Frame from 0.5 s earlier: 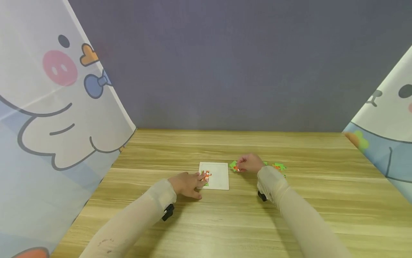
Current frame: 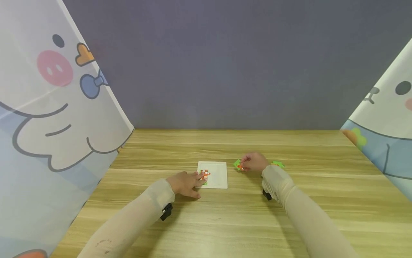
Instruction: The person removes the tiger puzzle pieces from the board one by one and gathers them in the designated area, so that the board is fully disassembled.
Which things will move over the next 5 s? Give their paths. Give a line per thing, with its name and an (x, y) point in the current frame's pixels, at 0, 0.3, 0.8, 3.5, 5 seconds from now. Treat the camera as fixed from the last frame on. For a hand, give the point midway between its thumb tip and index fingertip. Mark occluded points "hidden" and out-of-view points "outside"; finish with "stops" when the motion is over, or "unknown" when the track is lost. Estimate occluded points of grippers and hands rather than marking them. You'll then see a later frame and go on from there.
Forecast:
green and orange corner puzzle piece: (239, 166) (242, 167) (259, 166) hidden (297, 167)
white square puzzle board: (212, 175) (212, 175) (212, 175) (211, 175) (220, 179)
right hand: (242, 168) (245, 170) (264, 170) unknown

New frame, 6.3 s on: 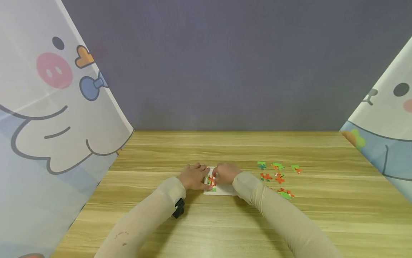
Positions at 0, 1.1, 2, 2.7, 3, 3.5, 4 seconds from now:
orange and white edge puzzle piece: (212, 179) (213, 179) (224, 178) (244, 177) (252, 176) (262, 176) (274, 176)
right hand: (214, 183) (214, 182) (223, 178) (245, 178) (254, 177) (267, 176) (280, 175)

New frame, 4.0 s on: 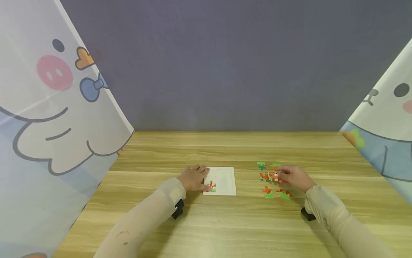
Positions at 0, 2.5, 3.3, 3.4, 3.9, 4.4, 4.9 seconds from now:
orange and white edge puzzle piece: (274, 176) hidden hidden hidden (301, 182) stops

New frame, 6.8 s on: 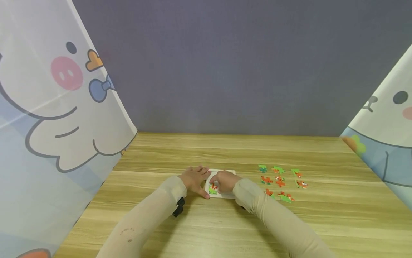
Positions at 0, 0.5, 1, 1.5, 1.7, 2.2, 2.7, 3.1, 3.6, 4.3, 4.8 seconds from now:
green, white and orange corner puzzle piece: (214, 190) (214, 190) (213, 189) (212, 190) (212, 190) (213, 190) (213, 189) (218, 186) (237, 183) (266, 183) (283, 185)
right hand: (215, 192) (215, 193) (214, 195) (214, 195) (214, 195) (212, 191) (212, 192) (217, 187) (237, 181) (267, 180) (286, 181)

